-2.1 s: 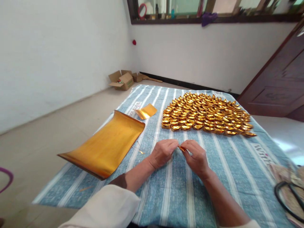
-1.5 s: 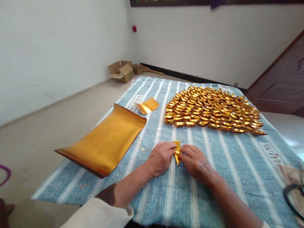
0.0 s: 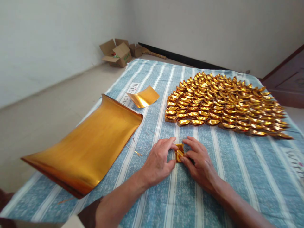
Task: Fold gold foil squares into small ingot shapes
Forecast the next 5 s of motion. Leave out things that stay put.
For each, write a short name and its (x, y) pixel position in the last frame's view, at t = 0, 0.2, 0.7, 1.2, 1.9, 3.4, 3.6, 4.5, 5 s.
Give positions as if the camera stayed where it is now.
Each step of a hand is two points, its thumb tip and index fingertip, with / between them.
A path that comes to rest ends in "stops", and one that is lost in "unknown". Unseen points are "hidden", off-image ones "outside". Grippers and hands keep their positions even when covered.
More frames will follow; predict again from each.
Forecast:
left hand: (173, 158)/(179, 139) (176, 156)/(179, 141) (176, 154)/(179, 141) (176, 154)/(179, 140) (176, 154)/(180, 143) (176, 151)/(178, 145) (175, 149)/(179, 145) (177, 155)/(180, 144) (176, 156)/(180, 145)
right hand: (182, 156)/(183, 161) (182, 156)/(183, 162) (182, 155)/(182, 159) (182, 154)/(181, 158) (182, 153)/(179, 152) (179, 156)/(179, 158) stops

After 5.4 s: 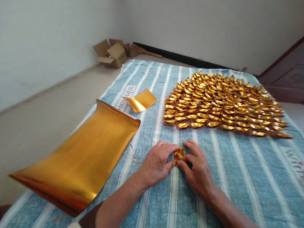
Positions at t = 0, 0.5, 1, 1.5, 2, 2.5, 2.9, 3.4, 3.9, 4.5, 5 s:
left hand: (176, 163)/(180, 150) (173, 160)/(181, 150) (176, 155)/(179, 151) (176, 155)/(179, 151) (176, 154)/(179, 151) (175, 154)/(180, 150) (175, 153)/(179, 149) (179, 150)/(180, 140) (180, 149)/(178, 145) (178, 153)/(179, 149) (185, 160)/(184, 153)
right hand: (180, 160)/(181, 164) (181, 159)/(180, 163) (180, 159)/(182, 162) (181, 160)/(181, 161) (178, 160)/(178, 158) (178, 161)/(179, 160) (180, 160)/(182, 159) (180, 158)/(185, 157) (180, 157)/(186, 153) (179, 158)/(185, 159) (183, 158)/(186, 159)

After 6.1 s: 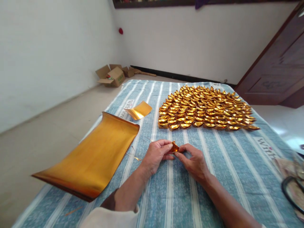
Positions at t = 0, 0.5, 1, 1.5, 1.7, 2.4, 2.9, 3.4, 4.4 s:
left hand: (175, 145)/(175, 145) (175, 144)/(175, 145) (177, 145)/(177, 144) (178, 146)/(179, 146) (176, 146)/(177, 144) (177, 144)/(176, 147) (177, 145)/(176, 148) (176, 145)/(175, 147) (178, 146)/(181, 148)
right hand: (177, 152)/(178, 154) (177, 152)/(179, 156) (178, 150)/(181, 156) (177, 152)/(177, 156) (177, 151)/(177, 155) (178, 149)/(179, 152) (178, 149)/(180, 146) (180, 146)/(180, 151) (180, 146)/(179, 149)

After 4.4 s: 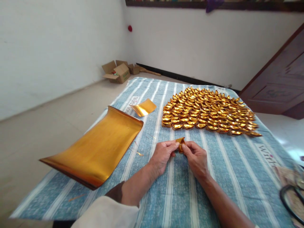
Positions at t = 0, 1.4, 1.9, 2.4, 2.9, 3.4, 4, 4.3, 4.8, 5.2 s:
left hand: (181, 144)/(183, 147) (177, 143)/(177, 144) (179, 144)/(180, 145) (179, 144)/(182, 143) (179, 143)/(183, 144) (180, 143)/(183, 144) (180, 143)/(182, 147) (181, 143)/(183, 146) (180, 144)/(183, 144) (173, 137)/(179, 140)
right hand: (183, 145)/(181, 148) (180, 150)/(179, 143) (180, 150)/(179, 143) (181, 152)/(179, 144) (183, 152)/(180, 144) (184, 151)/(180, 149) (184, 152)/(181, 152) stops

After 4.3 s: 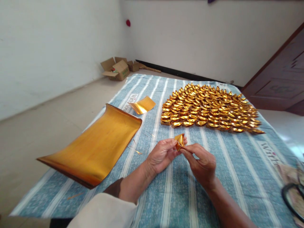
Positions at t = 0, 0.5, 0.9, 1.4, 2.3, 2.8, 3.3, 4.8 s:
left hand: (179, 142)/(182, 144) (179, 142)/(182, 143) (171, 135)/(178, 138) (176, 142)/(179, 140) (180, 145)/(178, 142) (179, 143)/(177, 143) (180, 144)/(179, 144) (177, 141)/(180, 139)

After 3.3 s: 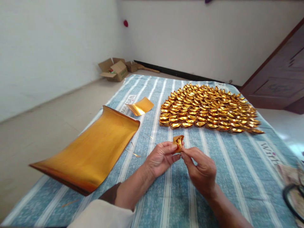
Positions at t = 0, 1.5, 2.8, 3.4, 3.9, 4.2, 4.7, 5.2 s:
small folded gold foil piece: (179, 143) (177, 143) (175, 145) (179, 153) stops
left hand: (178, 147)/(177, 146) (176, 144)/(179, 142) (174, 141)/(179, 141) (181, 148)/(185, 147) (180, 149)/(185, 145) (180, 149)/(185, 146) (180, 149)/(183, 148) (180, 149)/(184, 146)

